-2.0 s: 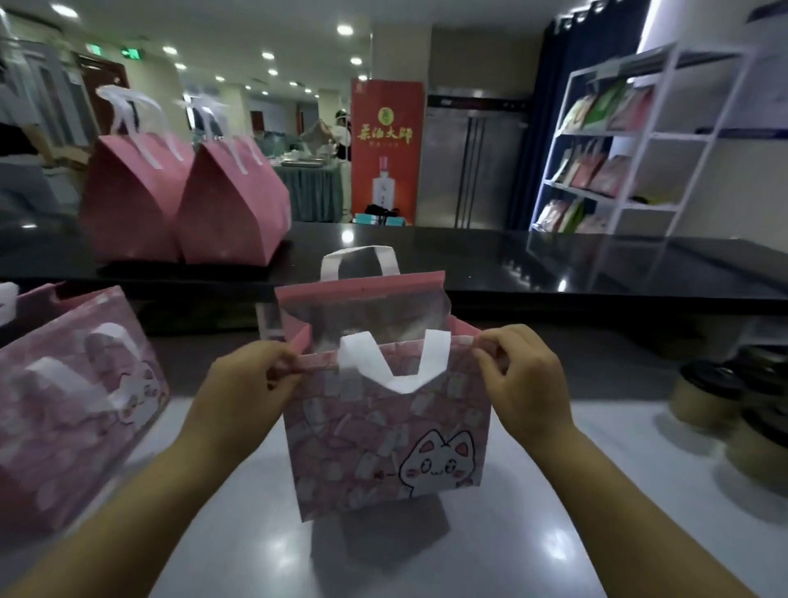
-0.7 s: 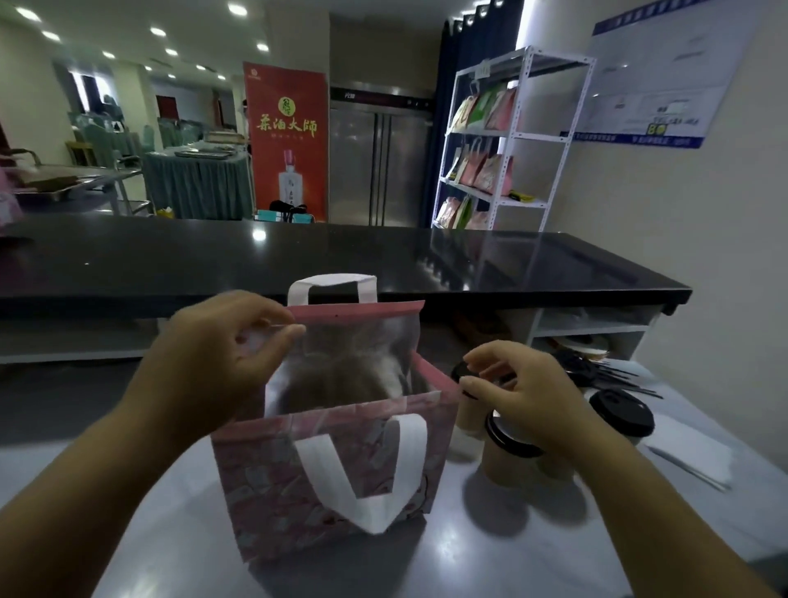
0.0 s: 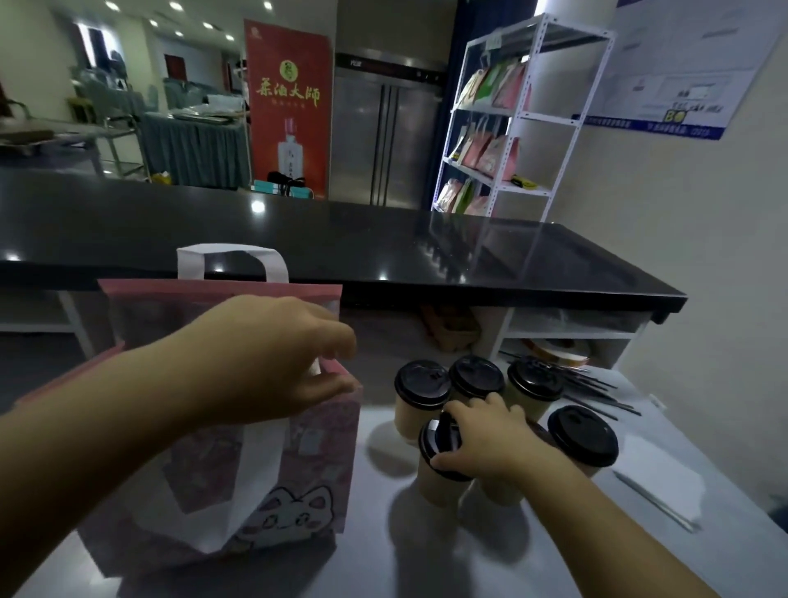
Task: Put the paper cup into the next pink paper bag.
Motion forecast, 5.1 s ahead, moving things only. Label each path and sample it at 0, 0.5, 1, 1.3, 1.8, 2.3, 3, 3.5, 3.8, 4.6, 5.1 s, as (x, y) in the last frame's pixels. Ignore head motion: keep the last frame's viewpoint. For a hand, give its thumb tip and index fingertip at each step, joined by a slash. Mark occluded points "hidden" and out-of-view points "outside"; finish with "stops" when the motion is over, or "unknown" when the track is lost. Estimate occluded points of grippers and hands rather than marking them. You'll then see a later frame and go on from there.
pink cat-print bag: (222, 450) (222, 450) (222, 450) (222, 450) (200, 488) (210, 496) (239, 466) (215, 463) stops
paper cup with black lid: (445, 462) (425, 315) (216, 319) (228, 387) (210, 429) (205, 451) (190, 420) (196, 433) stops
paper cup with black lid: (421, 398) (421, 398) (421, 398) (421, 398) (421, 398) (421, 398) (421, 398) (421, 398) (421, 398) (409, 314) (257, 297)
left hand: (360, 384)/(368, 356) (296, 347)/(289, 333) (122, 375)/(152, 337) (96, 406)/(133, 356) (67, 508)/(88, 320) (74, 504)/(104, 306) (68, 420)/(118, 311) (271, 330)/(283, 309) (387, 350)/(386, 311) (329, 343)/(338, 317) (177, 372)/(197, 337)
right hand: (430, 460)/(445, 418) (415, 293)/(421, 238) (206, 289)/(198, 226) (201, 406)/(167, 333) (201, 436)/(150, 379) (196, 452)/(152, 408) (186, 408)/(142, 386) (353, 311)/(338, 282) (424, 378)/(421, 345) (396, 311)/(399, 254) (247, 300)/(237, 208)

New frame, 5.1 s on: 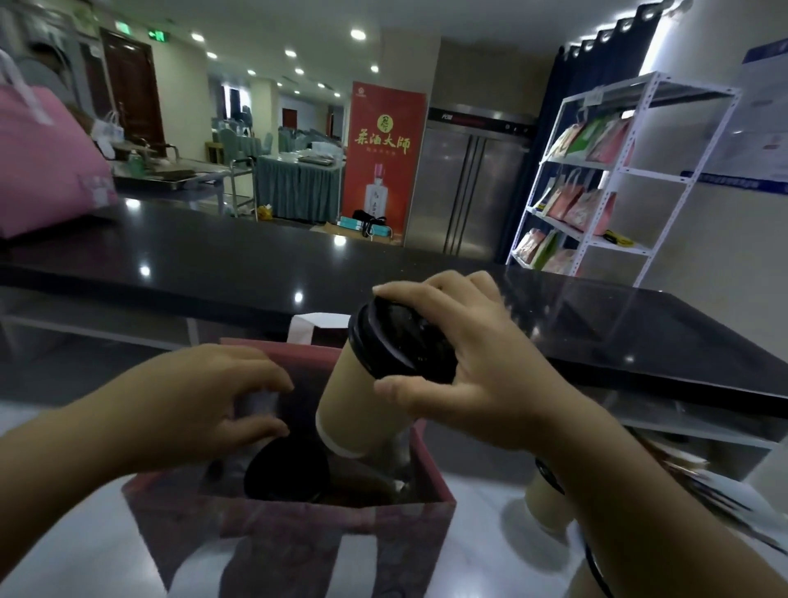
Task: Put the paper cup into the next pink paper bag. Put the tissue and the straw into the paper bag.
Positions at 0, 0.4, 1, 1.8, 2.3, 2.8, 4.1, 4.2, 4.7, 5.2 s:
pink cat-print bag: (293, 518) (315, 528) (325, 557) (336, 559) (417, 501) stops
paper cup with black lid: (379, 376) (349, 457) (341, 508) (348, 509) (330, 481) hidden hidden hidden hidden hidden
left hand: (290, 435)/(305, 394) (231, 503)/(274, 359) (207, 561)/(276, 365) (221, 530)/(268, 356) (260, 425)/(294, 369) (678, 518)/(630, 436) outside outside outside/(759, 575) outside
right hand: (375, 384)/(369, 284) (349, 491)/(309, 411) (359, 511)/(328, 453) (370, 514)/(344, 468) (342, 413)/(327, 374) (697, 504)/(651, 441) outside outside outside outside

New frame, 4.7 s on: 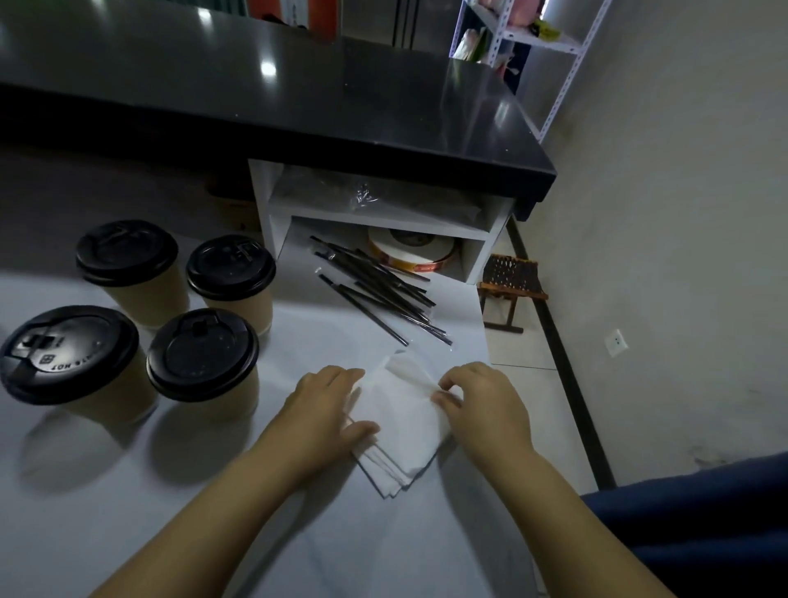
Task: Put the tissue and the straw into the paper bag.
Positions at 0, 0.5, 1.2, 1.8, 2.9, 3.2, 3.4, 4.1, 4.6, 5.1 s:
white tissue: (400, 413) (397, 432) (388, 451) (393, 440) (364, 422) (368, 424) (370, 412) (330, 422) (332, 425) (330, 388)
black wrapped straw: (363, 309) (363, 309) (363, 309) (363, 309) (353, 313) (370, 308) (384, 298) (347, 332) (358, 313) (367, 263)
left hand: (380, 419)/(364, 359) (382, 400)/(381, 372) (365, 409)/(372, 409) (375, 403)/(376, 400) (351, 387)/(351, 345) (354, 395)/(345, 352) (359, 385)/(355, 354) (325, 398)/(310, 411) (308, 407)/(293, 417) (301, 374)/(301, 379)
right hand: (436, 386)/(438, 382) (423, 414)/(433, 408) (427, 406)/(440, 393) (433, 390)/(440, 393) (396, 325)/(395, 321) (412, 332)/(407, 329) (415, 309)/(401, 300) (385, 351)/(387, 346) (414, 344)/(402, 327) (400, 290)/(394, 319)

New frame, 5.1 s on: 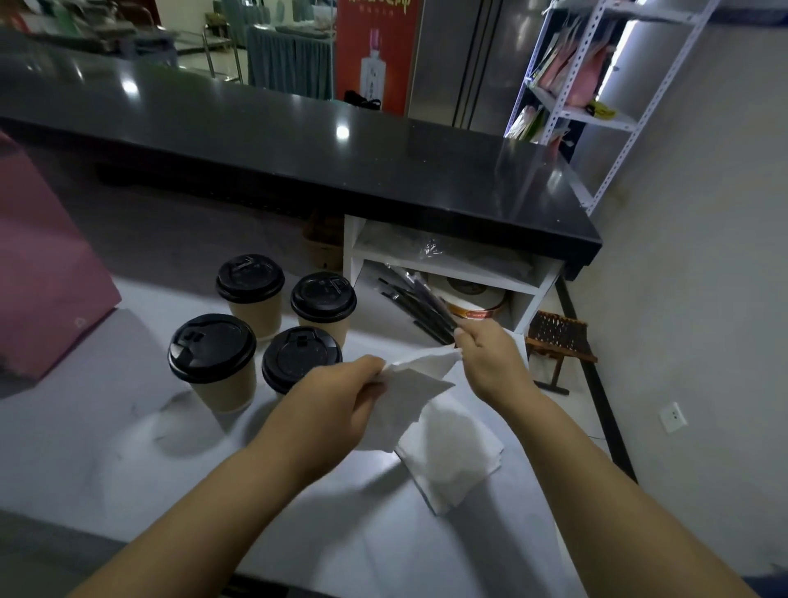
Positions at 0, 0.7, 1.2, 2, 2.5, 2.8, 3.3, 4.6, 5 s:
pink cat-print bag: (47, 265) (47, 265) (47, 265) (47, 265) (47, 265) (47, 265) outside outside outside
white tissue: (400, 397) outside outside outside outside outside outside hidden hidden
black wrapped straw: (433, 302) outside outside hidden hidden hidden hidden hidden hidden
left hand: (382, 380)/(381, 385) outside outside outside outside outside outside outside outside
right hand: (458, 327)/(451, 351) (60, 263)/(67, 231) outside outside outside outside outside outside outside

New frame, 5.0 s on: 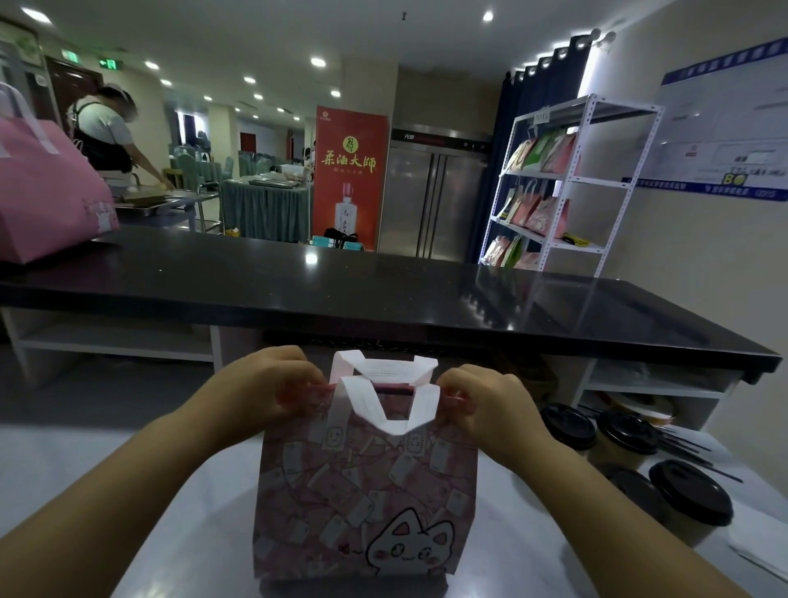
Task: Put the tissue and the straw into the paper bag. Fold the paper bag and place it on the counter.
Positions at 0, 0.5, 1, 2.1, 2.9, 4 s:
pink cat-print bag: (367, 478) (363, 488) (363, 486) (354, 492) (265, 360) (93, 212)
left hand: (315, 406)/(328, 387) (297, 442)/(329, 402) (306, 423)/(319, 407) (308, 409)/(313, 406) (147, 279)/(161, 252) (16, 167)/(34, 160)
right hand: (437, 405)/(432, 390) (433, 450)/(417, 408) (412, 406)/(416, 397) (416, 412)/(417, 410) (335, 262)/(329, 258) (112, 127)/(118, 136)

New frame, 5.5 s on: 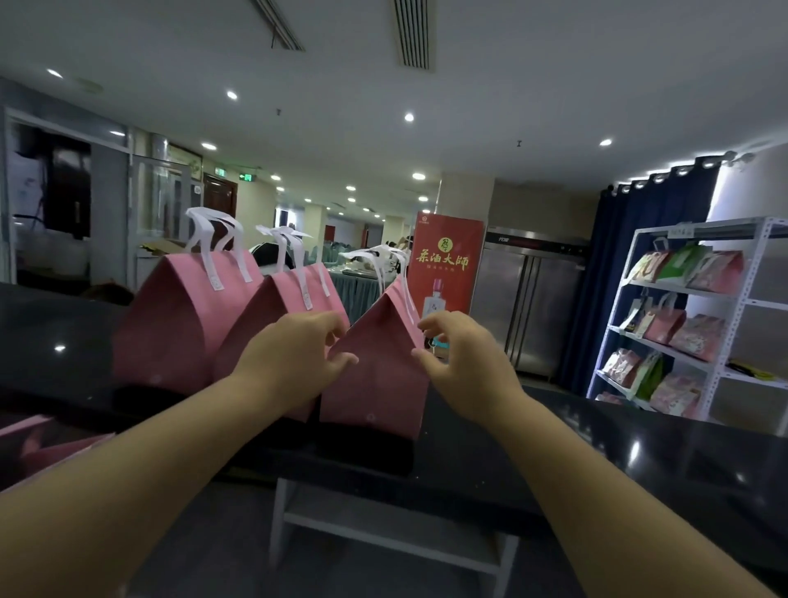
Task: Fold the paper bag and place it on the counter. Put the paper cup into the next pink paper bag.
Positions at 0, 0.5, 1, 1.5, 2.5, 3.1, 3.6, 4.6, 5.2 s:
pink cat-print bag: (49, 456) (49, 456) (49, 456) outside outside outside outside outside outside
left hand: (358, 355)/(342, 333) (135, 569)/(114, 559) outside outside outside outside outside outside outside
right hand: (414, 346)/(417, 319) (282, 491)/(286, 467) outside/(24, 547) (73, 538)/(24, 475) outside outside outside outside outside

